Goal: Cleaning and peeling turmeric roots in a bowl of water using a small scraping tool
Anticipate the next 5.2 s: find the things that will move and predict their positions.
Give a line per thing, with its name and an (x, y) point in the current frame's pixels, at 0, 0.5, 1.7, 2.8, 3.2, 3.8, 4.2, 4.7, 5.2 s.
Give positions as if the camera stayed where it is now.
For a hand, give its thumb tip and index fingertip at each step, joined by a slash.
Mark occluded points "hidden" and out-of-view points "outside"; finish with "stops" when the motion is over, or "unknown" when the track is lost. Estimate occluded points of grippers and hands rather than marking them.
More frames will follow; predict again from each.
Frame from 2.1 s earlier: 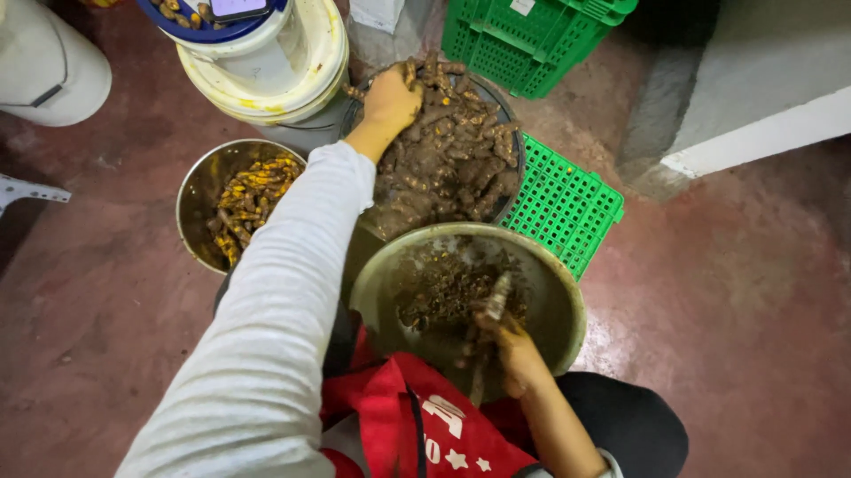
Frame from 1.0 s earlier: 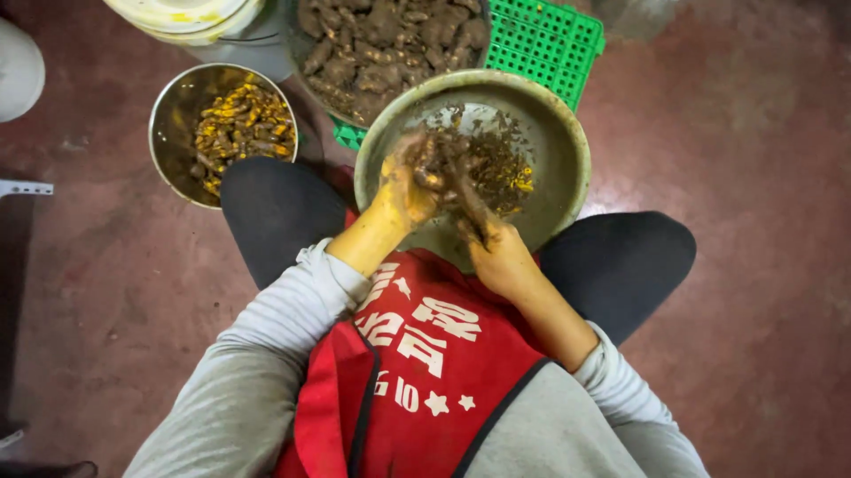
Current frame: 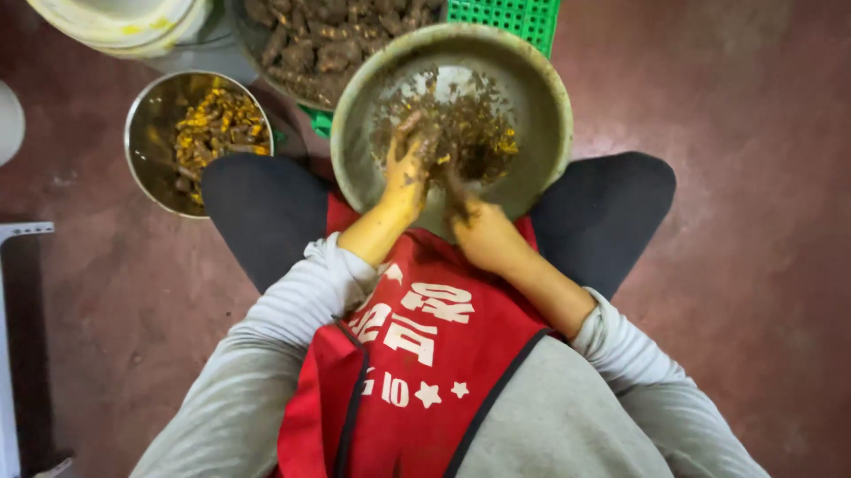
small muddy knife: (456, 190) (450, 192) (468, 181) (454, 153) (478, 125) (484, 142) (458, 159) (458, 146) (450, 159)
turmeric root: (429, 146) (429, 156) (434, 142) (438, 116) (437, 114) (438, 126) (419, 132) (421, 137) (422, 143)
left hand: (424, 135)/(416, 115) (431, 139)/(409, 113) (412, 93)/(455, 118) (417, 75)/(449, 92) (409, 75)/(445, 83) (401, 92)/(439, 98) (381, 109)/(426, 101) (382, 114)/(415, 115) (394, 107)/(428, 112)
right hand: (442, 210)/(439, 198) (441, 216)/(438, 194) (467, 202)/(459, 161) (451, 171)/(439, 138) (480, 149)/(479, 122) (481, 155)/(483, 152) (449, 163)/(452, 158) (463, 173)/(460, 163) (444, 178)/(451, 169)

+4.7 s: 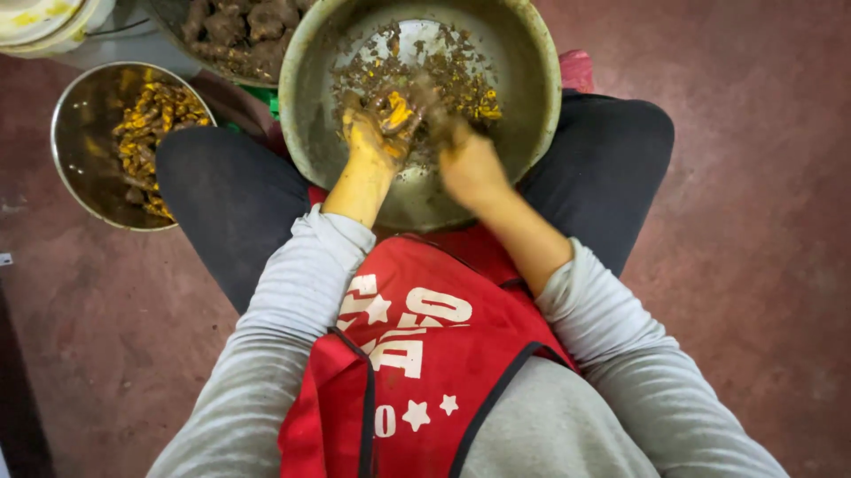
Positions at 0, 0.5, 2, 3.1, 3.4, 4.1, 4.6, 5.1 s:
small muddy knife: (439, 119) (432, 136) (431, 149) (450, 133) (459, 91) (424, 116) (422, 87) (412, 124)
turmeric root: (396, 114) (399, 121) (401, 99) (407, 138) (409, 135) (404, 122) (400, 119) (395, 107)
left hand: (349, 93)/(387, 89) (361, 82)/(400, 84) (355, 66)/(394, 61) (397, 127)/(403, 119) (403, 132)/(420, 102) (420, 122)/(419, 117) (423, 136)/(422, 132) (387, 104)/(397, 114)
right hand: (448, 150)/(444, 139) (427, 158)/(434, 147) (436, 178)/(436, 166) (445, 137)/(450, 141) (465, 98)/(471, 112) (429, 133)/(437, 126) (432, 109)/(436, 110) (416, 138)/(422, 117)

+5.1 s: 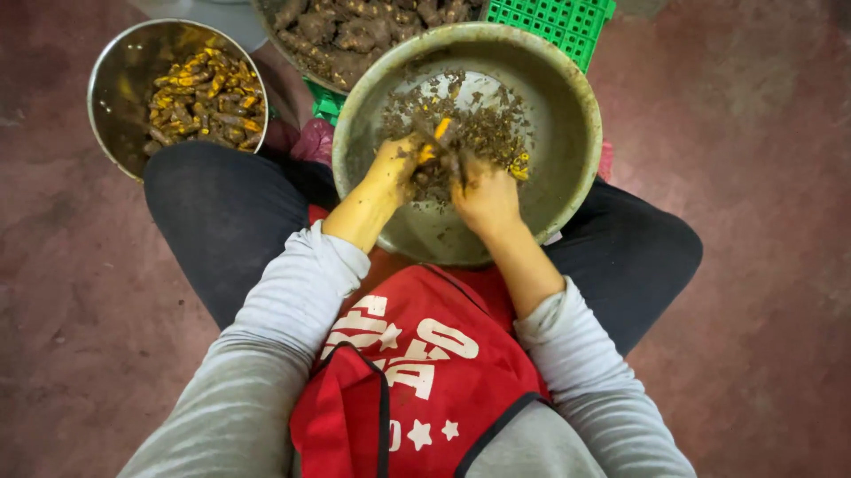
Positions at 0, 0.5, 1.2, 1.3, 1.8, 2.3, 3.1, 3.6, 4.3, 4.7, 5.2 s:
small muddy knife: (451, 159) (490, 141) (487, 134) (480, 137) (472, 146) (485, 139) (477, 131) (474, 134) (461, 141) (456, 165) (490, 143)
turmeric root: (435, 139) (434, 155) (436, 157) (437, 147) (446, 142) (446, 160) (457, 161) (447, 153) (436, 149) (437, 149) (448, 147)
left hand: (429, 135)/(435, 146) (427, 145)/(428, 153) (427, 143)/(432, 146) (426, 136)/(436, 144) (444, 141)/(448, 150) (444, 140)/(452, 156) (439, 156)/(441, 177) (437, 148)/(440, 165) (426, 135)/(446, 142) (427, 142)/(443, 147) (450, 173)/(448, 152)
right hand: (452, 173)/(461, 156) (485, 142)/(495, 151) (491, 148)/(493, 157) (497, 146)/(482, 155) (476, 151)/(456, 154) (486, 158)/(488, 159) (482, 151)/(484, 156) (481, 159)/(477, 162) (462, 167)/(470, 163) (451, 184)/(461, 183) (492, 163)/(495, 162)

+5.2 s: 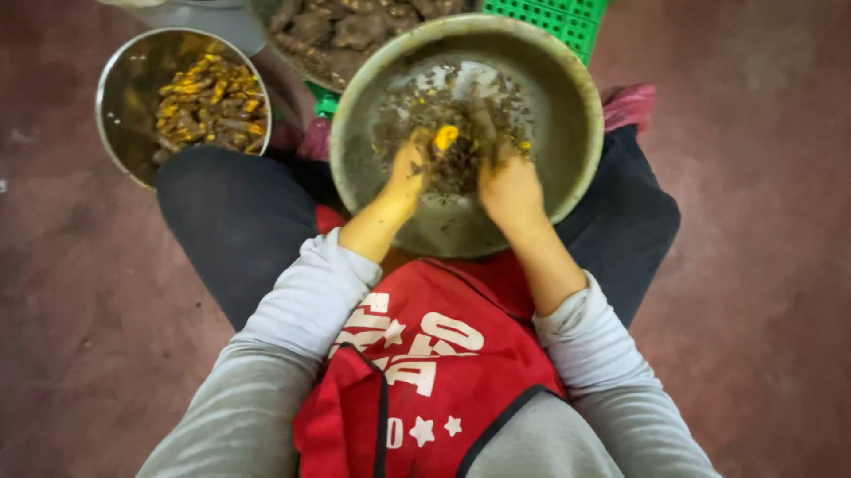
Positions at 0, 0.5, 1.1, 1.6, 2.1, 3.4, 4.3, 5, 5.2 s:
small muddy knife: (484, 134) (466, 137) (482, 114) (476, 107) (460, 141) (493, 138) (487, 152) (486, 129) (474, 137)
turmeric root: (443, 141) (441, 129) (460, 123) (458, 112) (436, 98) (449, 129) (441, 143) (457, 128) (460, 127)
left hand: (446, 167)/(443, 146) (449, 131)/(418, 87) (485, 95)/(486, 79) (429, 66)/(442, 75) (424, 79)/(456, 77) (432, 70)/(447, 75) (430, 69)/(440, 91) (456, 106)/(472, 112) (451, 105)/(466, 111)
right hand: (487, 154)/(491, 153) (464, 156)/(472, 154) (481, 135)/(495, 135) (469, 123)/(489, 132) (463, 170)/(474, 156) (502, 149)/(511, 153) (500, 174)/(503, 179) (492, 164)/(499, 140) (482, 173)/(488, 156)

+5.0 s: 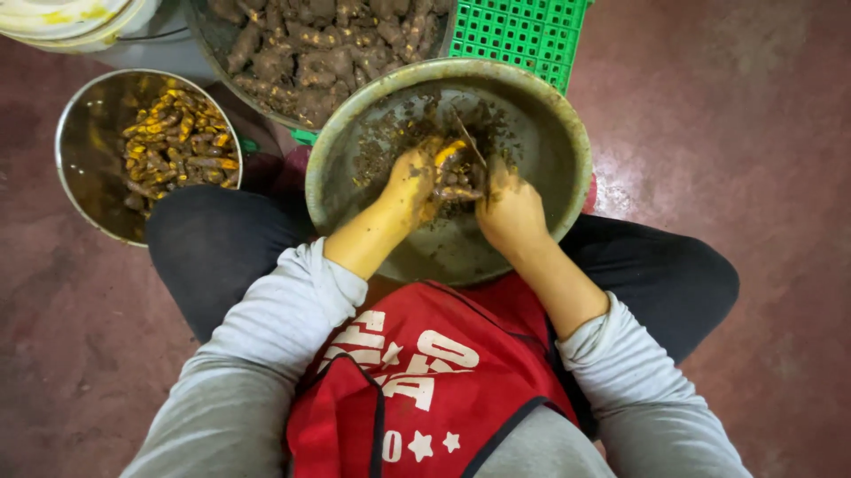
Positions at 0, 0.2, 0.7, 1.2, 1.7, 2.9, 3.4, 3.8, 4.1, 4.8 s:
small muddy knife: (477, 154) (466, 163) (501, 137) (473, 160) (489, 153) (517, 136) (508, 138) (493, 157) (485, 159) (477, 172)
turmeric root: (447, 157) (450, 156) (458, 149) (453, 153) (460, 153) (455, 156) (445, 137) (446, 140) (448, 137) (462, 143)
left hand: (444, 136)/(462, 139) (439, 136)/(455, 137) (441, 122)/(472, 139) (445, 121)/(470, 131) (465, 156)/(466, 153) (474, 137)/(476, 133) (447, 99)/(480, 126) (445, 106)/(472, 136) (449, 113)/(469, 133) (451, 130)/(462, 120)
right hand: (485, 190)/(491, 164) (475, 200)/(481, 181) (497, 161)/(507, 160) (477, 190)/(483, 166) (492, 179)/(495, 168) (479, 170)/(499, 163) (499, 166)/(506, 158) (474, 177)/(478, 170) (461, 179)/(468, 176) (448, 201)/(464, 187)

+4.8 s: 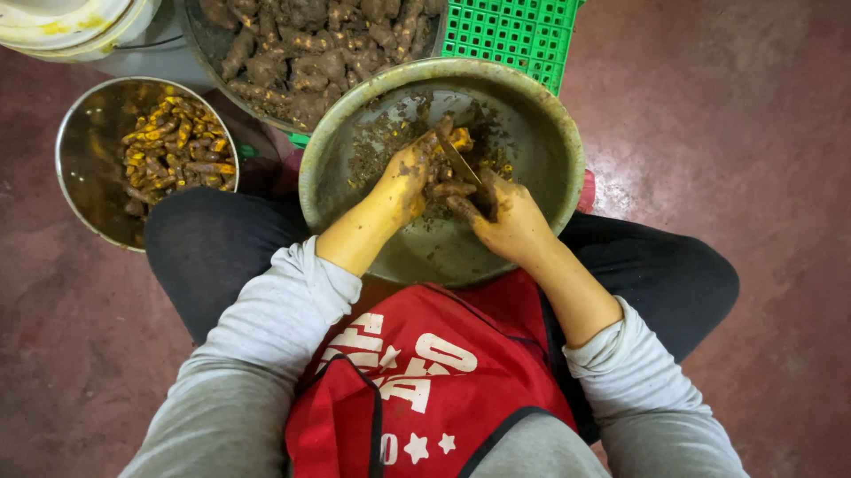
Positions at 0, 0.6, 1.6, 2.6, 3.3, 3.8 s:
left hand: (441, 129)/(453, 119) (451, 121)/(461, 132) (450, 124)/(459, 132) (449, 136)/(469, 150) (402, 157)/(418, 162) (428, 147)/(441, 151)
right hand: (438, 199)/(454, 185) (439, 201)/(460, 191) (434, 200)/(455, 192) (441, 205)/(467, 197) stops

